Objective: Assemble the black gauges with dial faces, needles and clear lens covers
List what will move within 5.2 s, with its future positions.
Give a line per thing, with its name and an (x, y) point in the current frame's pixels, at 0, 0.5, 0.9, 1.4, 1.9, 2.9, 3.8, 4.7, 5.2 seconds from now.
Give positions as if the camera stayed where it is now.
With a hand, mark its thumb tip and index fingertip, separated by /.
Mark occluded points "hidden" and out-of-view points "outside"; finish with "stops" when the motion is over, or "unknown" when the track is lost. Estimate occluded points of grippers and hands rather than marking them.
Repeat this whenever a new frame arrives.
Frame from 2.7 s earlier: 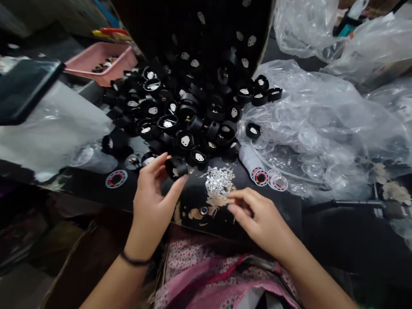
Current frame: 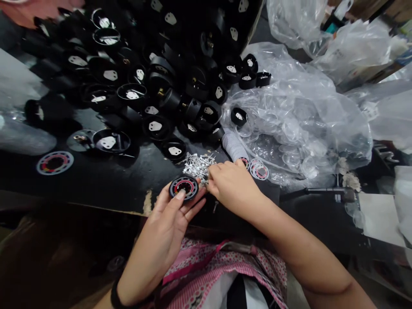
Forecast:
black gauge housing: (183, 188) (201, 184) (221, 181) (220, 186) (231, 190) (243, 191) (251, 191) (242, 189) (232, 185)
printed dial face: (183, 188) (202, 183) (223, 181) (225, 187) (236, 190) hidden (258, 191) (246, 189) (236, 184)
white gauge needle: hidden (221, 182) (223, 186) (222, 192) (229, 191) hidden (250, 192) (238, 188) (232, 185)
left hand: (186, 186)/(188, 180) (198, 182)/(205, 174) (224, 183)/(222, 172) (227, 190)/(224, 182) (232, 191)/(231, 182) (244, 191)/(248, 190) (247, 187)/(247, 182) (243, 187)/(243, 190) (234, 182)/(230, 176)
right hand: (213, 178)/(213, 180) (224, 187)/(226, 190) (229, 187)/(228, 193) (232, 190)/(234, 201) (340, 183)/(328, 182) (248, 197)/(241, 206) (274, 194)/(266, 190) (244, 188)/(241, 190) (288, 156)/(288, 150)

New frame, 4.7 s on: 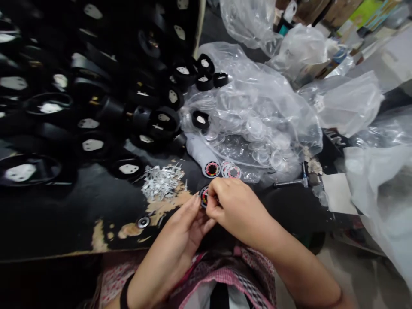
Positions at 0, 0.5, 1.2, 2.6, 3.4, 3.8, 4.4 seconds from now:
black gauge housing: (206, 198) (196, 195) (202, 198) (208, 193) (200, 178) (190, 182) (188, 199)
printed dial face: (206, 198) (197, 195) (203, 198) (208, 193) (199, 178) (187, 182) (188, 199)
white gauge needle: (204, 196) (196, 195) (202, 198) (208, 192) (198, 177) (186, 182) (186, 199)
clear lens cover: hidden hidden hidden (225, 172) (232, 176) (227, 184) (229, 182)
left hand: (207, 195)/(209, 197) (196, 192)/(195, 185) (205, 191)/(204, 187) (200, 192)/(207, 187) (187, 174)/(207, 171) (177, 180)/(193, 177) (175, 192)/(187, 186)
right hand: (211, 195)/(209, 197) (251, 155)/(252, 148) (229, 149)/(236, 133) (236, 169)/(229, 157) (241, 171)/(233, 163) (235, 180)/(227, 173) (235, 177)/(225, 171)

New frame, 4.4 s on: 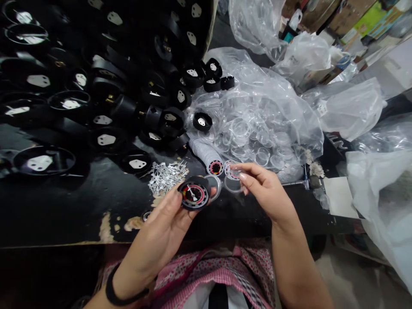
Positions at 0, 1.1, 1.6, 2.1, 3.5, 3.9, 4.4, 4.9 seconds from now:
black gauge housing: (194, 194) (206, 196) (206, 196) (207, 189) (212, 202) (213, 206) (167, 198) (167, 217)
printed dial face: (194, 195) (207, 196) (207, 196) (207, 189) hidden hidden (167, 198) (164, 220)
white gauge needle: (192, 194) (205, 195) (205, 195) (206, 188) hidden hidden (166, 198) hidden
clear lens cover: (234, 180) hidden hidden (238, 168) hidden (214, 210) (167, 198) (163, 222)
left hand: (182, 187)/(193, 182) (197, 190)/(200, 182) (197, 188)/(205, 185) (196, 188)/(207, 185) (218, 208)/(218, 187) (219, 212)/(219, 187) (168, 197)/(178, 185) (158, 200)/(175, 199)
right hand: (239, 175)/(230, 169) (238, 133)/(242, 117) (258, 136)/(259, 140) (234, 163)/(231, 161) (217, 179)/(221, 198) (220, 175)/(220, 198) (185, 192)/(186, 186) (160, 232)/(188, 226)

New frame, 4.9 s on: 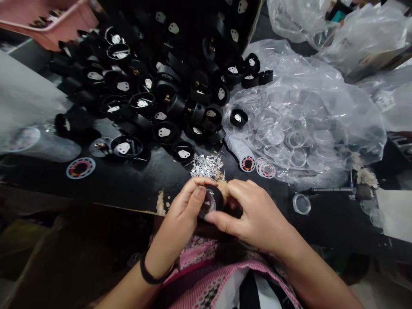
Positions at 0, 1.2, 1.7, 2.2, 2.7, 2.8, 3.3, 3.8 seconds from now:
black gauge housing: (183, 153) (183, 153) (168, 162) (213, 187) (225, 186) (225, 188) (228, 195) (196, 193)
printed dial face: (248, 164) (248, 164) (246, 162) (237, 176) (227, 189) (227, 190) (226, 199) (196, 193)
left hand: (203, 185)/(214, 187) (157, 180)/(157, 169) (165, 161)/(162, 156) (199, 175)/(214, 173) (221, 184)/(225, 174) (222, 187)/(224, 174) (232, 197)/(231, 184) (196, 190)/(197, 184)
right hand: (205, 212)/(226, 212) (184, 230)/(194, 230) (249, 163)/(249, 157) (246, 168)/(240, 167) (231, 181)/(232, 181) (233, 180)/(236, 182) (232, 193)/(238, 190) (224, 173)/(226, 175)

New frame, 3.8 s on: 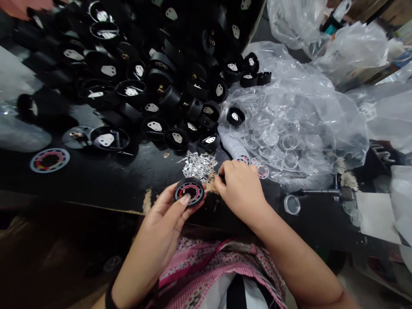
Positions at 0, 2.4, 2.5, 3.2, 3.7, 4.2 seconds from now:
black gauge housing: (190, 192) (244, 201) (246, 198) (247, 197) (248, 197) (251, 198)
printed dial face: (190, 192) (249, 199) (251, 197) (250, 195) (254, 197) (261, 199)
small metal hammer: (322, 191) (326, 190) (320, 191) (328, 192) (334, 193) (334, 195)
left hand: (189, 190)/(191, 183) (234, 193)/(244, 196) (238, 194)/(248, 197) (242, 192)/(249, 193) (240, 192)/(248, 194) (247, 193)/(248, 189)
right hand: (219, 173)/(221, 175) (344, 185)/(336, 180) (332, 184)/(329, 181) unknown

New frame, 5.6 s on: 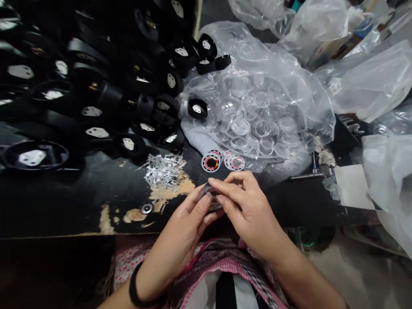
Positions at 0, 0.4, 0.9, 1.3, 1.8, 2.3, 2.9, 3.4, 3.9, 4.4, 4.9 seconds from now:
black gauge housing: (212, 196) (206, 203) hidden hidden hidden hidden hidden hidden hidden hidden hidden
black gauge housing: (129, 144) (129, 144) (129, 144) (129, 144) (148, 198) (164, 187) (188, 189) (191, 193) (130, 214) (107, 215) (170, 189)
printed dial face: (210, 162) (210, 162) (210, 162) (210, 162) (212, 162) (202, 176) (190, 192) (194, 197) (128, 214) (104, 215) (169, 190)
clear lens cover: (213, 194) (207, 205) hidden hidden hidden hidden hidden hidden hidden hidden hidden
left hand: (211, 189)/(218, 182) (217, 203)/(218, 187) (66, 244)/(63, 222) (134, 155)/(129, 127) (160, 201)/(159, 188) (149, 178)/(171, 171) (179, 192)/(185, 176) (187, 194)/(194, 181) (131, 213)/(133, 202) (110, 211)/(115, 204) (164, 188)/(174, 177)
right hand: (227, 195)/(212, 181) (209, 174)/(212, 195) (168, 200)/(172, 209) (178, 196)/(179, 195) (213, 157)/(215, 164) (201, 178)/(199, 161) (192, 183)/(198, 183) (195, 189)/(201, 188) (174, 194)/(173, 197) (162, 192)/(167, 195) (197, 189)/(201, 193)

